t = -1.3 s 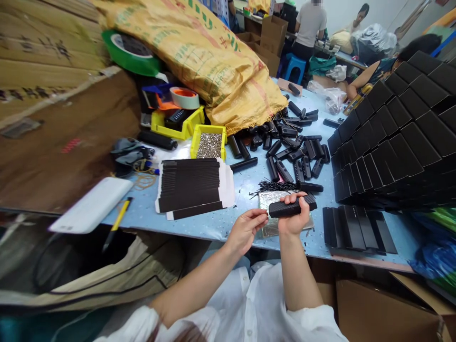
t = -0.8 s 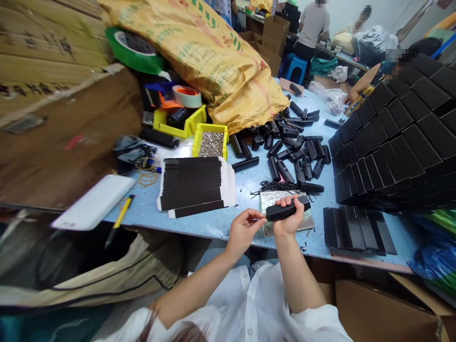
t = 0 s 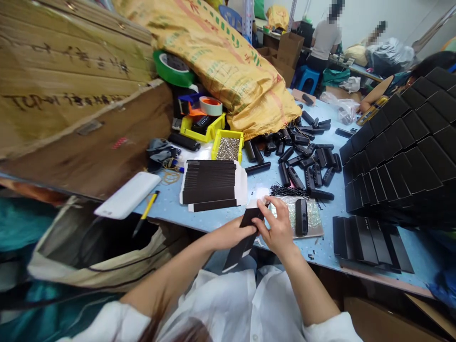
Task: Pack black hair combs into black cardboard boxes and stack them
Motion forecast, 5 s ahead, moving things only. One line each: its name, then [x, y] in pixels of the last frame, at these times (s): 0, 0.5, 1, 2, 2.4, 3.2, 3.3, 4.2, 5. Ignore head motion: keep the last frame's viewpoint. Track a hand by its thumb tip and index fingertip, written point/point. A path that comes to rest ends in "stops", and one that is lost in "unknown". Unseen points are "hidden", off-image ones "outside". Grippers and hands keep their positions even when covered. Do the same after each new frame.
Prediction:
black folding hair comb: [322, 195] [322, 195] [322, 195] [322, 195] [322, 195] [322, 195] [322, 195] [330, 191] [299, 203]
black cardboard box: [244, 237] [258, 232] [247, 238] [239, 211] [254, 208] [260, 208] [262, 214] [399, 247] [399, 247]
left hand: [256, 232]/[257, 226] [260, 248]/[264, 223] [260, 235]/[254, 201] [249, 221]/[239, 203] [258, 218]/[254, 197] [264, 218]/[255, 188] [265, 212]/[256, 189] unknown
right hand: [259, 223]/[259, 209] [269, 219]/[264, 207] [281, 229]/[271, 213] [263, 196]/[262, 198] [283, 192]/[283, 185] [256, 216]/[255, 198] [254, 230]/[271, 197] [324, 195]/[325, 187] [319, 195]/[312, 195]

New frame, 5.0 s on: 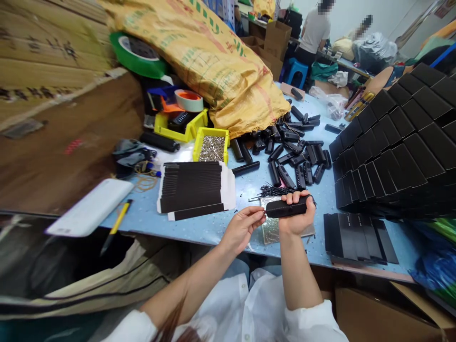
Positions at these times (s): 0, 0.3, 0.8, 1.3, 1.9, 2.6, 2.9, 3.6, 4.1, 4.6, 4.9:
black folding hair comb: [289, 207] [288, 208] [299, 220] [293, 223] [293, 223] [295, 229] [282, 220] hidden hidden hidden hidden
black cardboard box: hidden hidden [196, 207] [227, 251] [251, 235] [246, 212] [251, 215] [255, 213] [252, 216] [267, 225] [408, 236]
left hand: [264, 212]/[261, 211] [266, 217]/[257, 213] [205, 210]/[204, 194] [245, 240]/[250, 229] [261, 247]/[254, 205] [237, 200]/[239, 203] [250, 216]/[249, 211] [259, 223]/[253, 193] [262, 225]/[253, 193] [260, 219]/[254, 194] [228, 198]/[223, 185]
right hand: [310, 197]/[302, 197] [308, 199]/[300, 199] [297, 209]/[298, 206] [246, 229]/[245, 217] [259, 231]/[251, 216] [292, 230]/[299, 215] [264, 233]/[278, 210] [288, 193]/[289, 185] [258, 215]/[252, 206] [264, 244]/[284, 209] [400, 243]/[416, 236]

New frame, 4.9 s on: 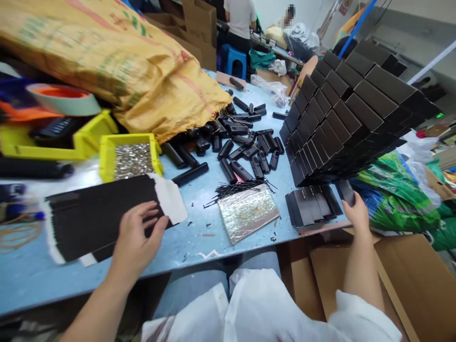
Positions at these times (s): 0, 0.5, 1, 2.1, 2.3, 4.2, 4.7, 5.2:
black folding hair comb: [241, 171] [240, 171] [245, 192] hidden hidden hidden hidden hidden
black cardboard box: [346, 193] [337, 200] stops
black cardboard box: hidden hidden hidden [123, 236] [172, 260] [188, 247] [205, 224] [207, 220]
left hand: [170, 215]/[159, 202] [137, 162]/[138, 159] [140, 159]/[142, 160] [155, 236]/[148, 237] [193, 247]/[195, 235] [207, 253]/[199, 230] [213, 230]/[202, 208] [215, 228]/[203, 199]
right hand: [343, 200]/[352, 191] [248, 174]/[250, 168] [253, 192]/[249, 186] [231, 213]/[224, 209] [193, 234]/[187, 224] [200, 262]/[188, 243] [255, 193]/[249, 196] [228, 191]/[226, 186]

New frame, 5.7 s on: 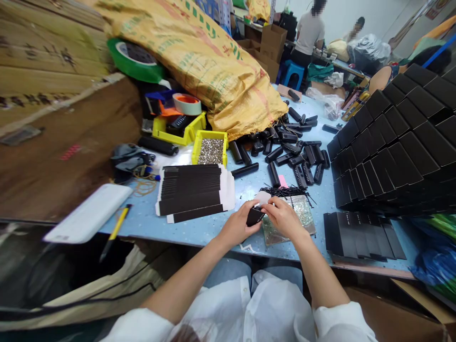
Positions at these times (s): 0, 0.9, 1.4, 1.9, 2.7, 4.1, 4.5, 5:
black cardboard box: [255, 215] [258, 217] [261, 224] [255, 217] [258, 219] hidden [423, 246] hidden
left hand: [258, 221]/[258, 201] [261, 225]/[261, 210] [262, 228]/[265, 216] [259, 223]/[259, 210] [262, 225]/[254, 192] [351, 228]/[338, 220] [226, 172]/[224, 172] [208, 164]/[209, 164]
right hand: [265, 209]/[260, 207] [276, 204]/[273, 195] [282, 221]/[264, 218] [276, 207]/[274, 200] [263, 214]/[257, 205] unknown

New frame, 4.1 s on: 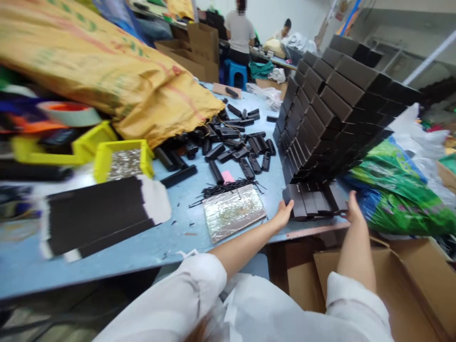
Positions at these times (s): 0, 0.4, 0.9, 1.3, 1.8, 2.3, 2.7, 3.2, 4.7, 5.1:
black folding hair comb: [216, 173] [216, 173] [210, 167] [223, 214] [244, 202] [213, 217] [229, 199] [217, 200] [214, 204] [214, 204]
left hand: [291, 201]/[285, 199] [132, 184]/[134, 185] [112, 181]/[116, 182] [124, 166]/[119, 170] [201, 213]/[205, 210] [180, 212]/[183, 211] [189, 214]/[185, 213] [196, 218]/[182, 219] [175, 248]/[179, 227] [192, 238]/[182, 199]

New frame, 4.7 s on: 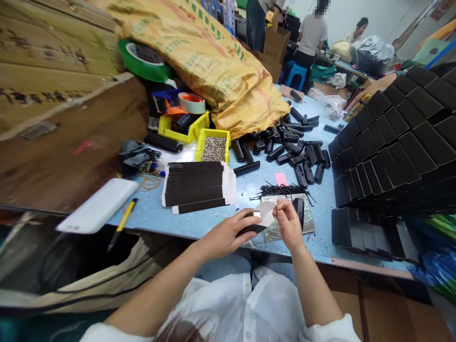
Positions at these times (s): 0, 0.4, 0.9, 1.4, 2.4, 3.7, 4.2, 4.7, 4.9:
black folding hair comb: [299, 211] [299, 211] [302, 214] [275, 217] hidden hidden hidden hidden hidden
black folding hair comb: [247, 168] [247, 168] [247, 168] [247, 168] [247, 168] [247, 167] [298, 201] [289, 203] [283, 215]
black cardboard box: [254, 223] [260, 223] [244, 218] [251, 220] [280, 209] hidden hidden hidden hidden
left hand: [254, 237]/[258, 219] [267, 233]/[260, 193] [238, 201]/[240, 200] [259, 226]/[249, 206] [286, 220]/[280, 188] unknown
right hand: [270, 215]/[267, 213] [265, 217]/[257, 208] [302, 223]/[299, 216] [269, 222]/[275, 200] [286, 209]/[281, 198] [253, 172]/[251, 164] [311, 194]/[304, 194] [307, 194]/[298, 195] [288, 210]/[287, 211]

